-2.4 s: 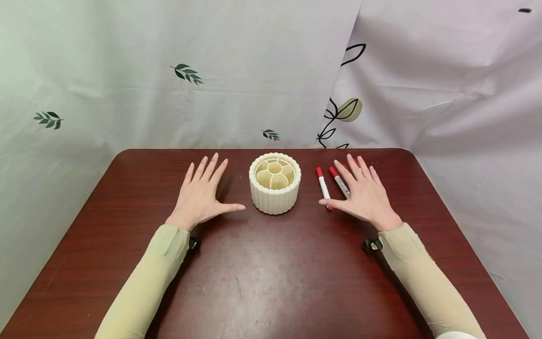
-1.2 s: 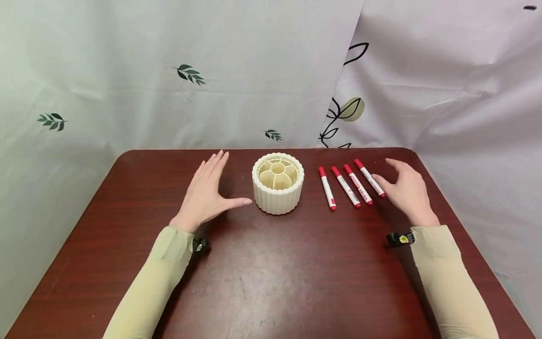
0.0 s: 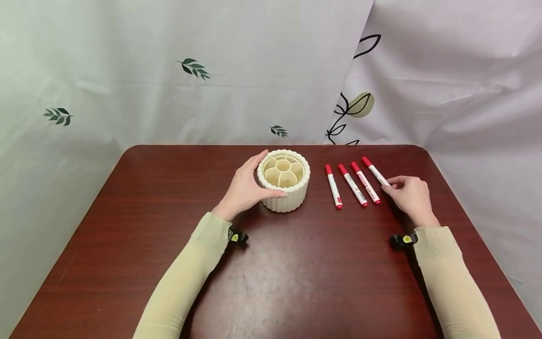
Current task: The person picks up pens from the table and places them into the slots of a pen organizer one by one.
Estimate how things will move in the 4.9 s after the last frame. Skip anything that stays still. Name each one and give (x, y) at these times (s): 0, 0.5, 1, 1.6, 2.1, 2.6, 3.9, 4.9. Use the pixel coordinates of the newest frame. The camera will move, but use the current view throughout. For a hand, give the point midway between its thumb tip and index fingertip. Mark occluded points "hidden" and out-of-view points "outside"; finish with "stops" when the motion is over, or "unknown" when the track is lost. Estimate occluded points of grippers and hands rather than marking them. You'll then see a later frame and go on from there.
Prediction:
white marker with red cap: (377, 174) (385, 159) (378, 148) (370, 145) (354, 134) (337, 144) (303, 168) (303, 160)
left hand: (274, 171) (273, 171) (273, 171) (272, 171) (273, 171) (273, 171) (273, 171) (266, 179)
right hand: (387, 185) (395, 168) (391, 153) (383, 143) (369, 127) (347, 131) (302, 159) (346, 160)

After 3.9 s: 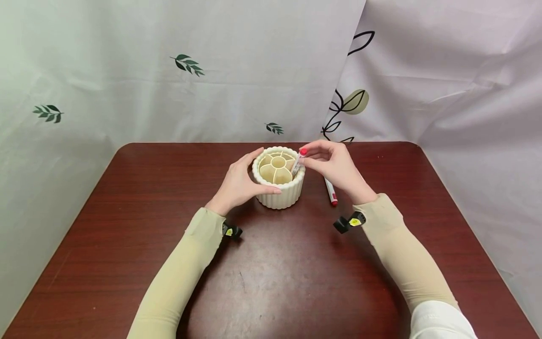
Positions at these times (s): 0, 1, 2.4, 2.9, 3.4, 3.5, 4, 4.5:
white marker with red cap: (361, 180) (361, 180) (361, 180) (360, 178) (358, 178) (359, 177) (365, 161) (367, 152)
right hand: (297, 156) (341, 157) (367, 177) (365, 186) (365, 187) (366, 185) (374, 168) (378, 151)

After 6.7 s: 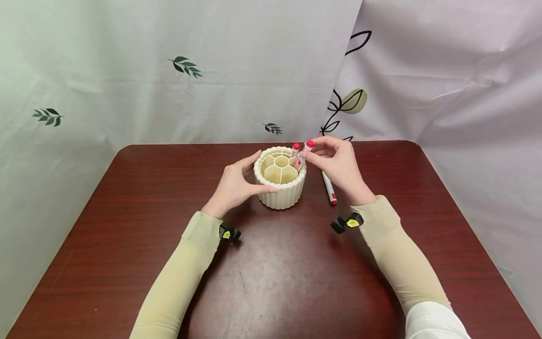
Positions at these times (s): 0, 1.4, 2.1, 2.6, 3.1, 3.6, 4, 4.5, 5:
white marker with red cap: (303, 156) (289, 149) stops
white marker with red cap: (347, 181) (347, 181) (347, 181) (346, 179) (345, 179) (348, 169) (353, 160) (352, 151) (342, 142)
left hand: (265, 168) (260, 178) (269, 167) stops
right hand: (301, 149) (353, 163) (353, 180) (349, 186) (349, 187) (355, 175) (361, 162) (363, 146) (351, 132)

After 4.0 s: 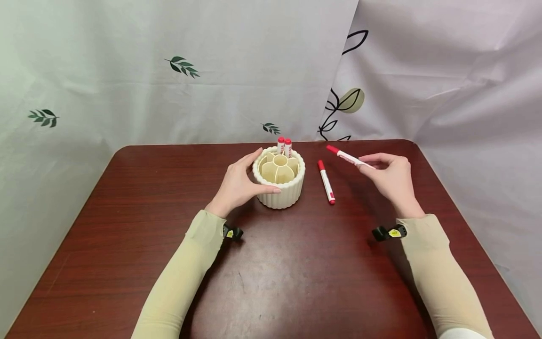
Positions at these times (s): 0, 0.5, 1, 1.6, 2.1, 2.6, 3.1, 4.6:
white marker with red cap: (351, 159) (350, 150) (339, 141) (309, 150) (300, 157) (298, 161) (298, 163) (287, 148)
right hand: (358, 162) (360, 145) (349, 132) (312, 141) (296, 154) (295, 156) (296, 155) (322, 190)

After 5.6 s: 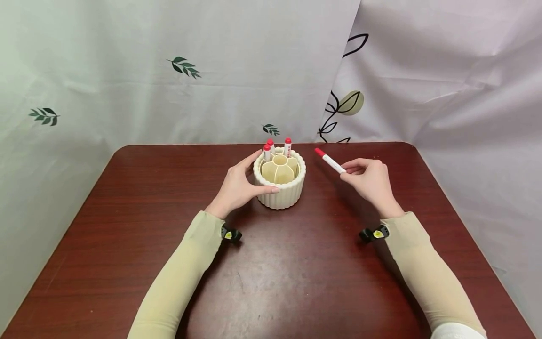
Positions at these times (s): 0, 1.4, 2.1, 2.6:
white marker with red cap: (332, 163) (336, 137) (310, 155) (301, 161)
right hand: (341, 170) (351, 128) (315, 142) (300, 150)

